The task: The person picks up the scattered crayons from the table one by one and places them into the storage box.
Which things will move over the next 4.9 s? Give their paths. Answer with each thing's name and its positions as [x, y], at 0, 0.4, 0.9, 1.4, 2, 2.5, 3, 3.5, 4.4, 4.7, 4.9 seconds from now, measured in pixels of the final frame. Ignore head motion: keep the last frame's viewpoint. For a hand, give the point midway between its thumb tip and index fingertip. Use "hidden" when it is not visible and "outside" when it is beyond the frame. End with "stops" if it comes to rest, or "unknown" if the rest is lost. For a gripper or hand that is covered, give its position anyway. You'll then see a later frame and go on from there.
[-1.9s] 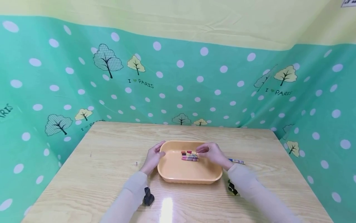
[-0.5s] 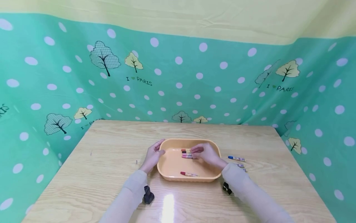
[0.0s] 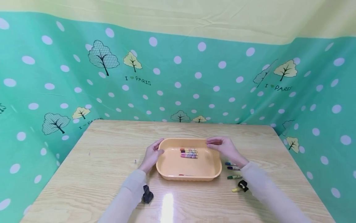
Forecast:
dark blue crayon: [235, 158] [235, 158] [235, 158] [235, 158] [234, 155] [228, 142] [204, 144] [191, 152] [190, 161] stops
right hand: [206, 145] [226, 145] [234, 155] [234, 158] [234, 155] [228, 142] [203, 145] [190, 153] [187, 158] [187, 156] [190, 152]

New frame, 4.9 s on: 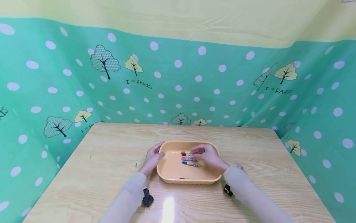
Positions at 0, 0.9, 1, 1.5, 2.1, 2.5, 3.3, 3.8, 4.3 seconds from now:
light blue crayon: [235, 167] [235, 167] [235, 167] [235, 167] [235, 167] [234, 166] [223, 143] [197, 152] [189, 159]
right hand: [190, 155] [228, 159] [231, 161] [236, 168] [235, 167] [235, 167] [225, 145] [198, 154] [189, 160]

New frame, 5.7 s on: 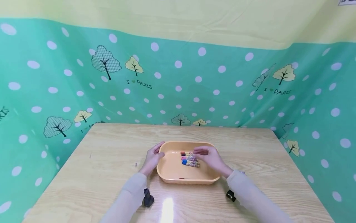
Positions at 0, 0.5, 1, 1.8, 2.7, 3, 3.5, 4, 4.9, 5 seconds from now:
purple crayon: [237, 172] [237, 172] [237, 172] [236, 171] [235, 155] [223, 152] [199, 155] [191, 161] [190, 176] [190, 176]
right hand: [192, 154] [221, 154] [237, 167] [236, 170] [236, 156] [224, 153] [200, 157] [189, 161] stops

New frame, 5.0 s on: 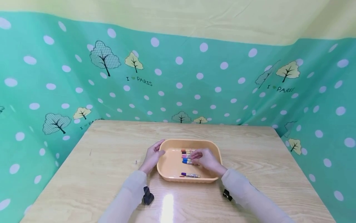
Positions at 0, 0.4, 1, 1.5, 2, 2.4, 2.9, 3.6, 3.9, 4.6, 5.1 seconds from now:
green crayon: [237, 179] [237, 179] [237, 179] [237, 179] [237, 179] [237, 177] [237, 164] [210, 152] [196, 158] [191, 165] [191, 171]
right hand: [189, 160] [193, 155] [224, 155] [237, 171] [235, 178] [235, 177] [238, 165] [211, 154] [197, 158] [189, 164] [187, 163]

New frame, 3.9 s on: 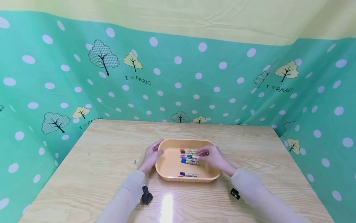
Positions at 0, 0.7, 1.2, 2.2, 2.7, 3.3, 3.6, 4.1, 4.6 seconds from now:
green crayon: [195, 157] [190, 165] [189, 171] stops
yellow crayon: [241, 190] [241, 190] [241, 190] [241, 190] [241, 190] [241, 190] [241, 190] [240, 187] [237, 174]
right hand: [195, 158] [188, 163] [186, 162] [215, 159] [236, 175] [237, 186] [236, 189] [236, 189] [235, 175]

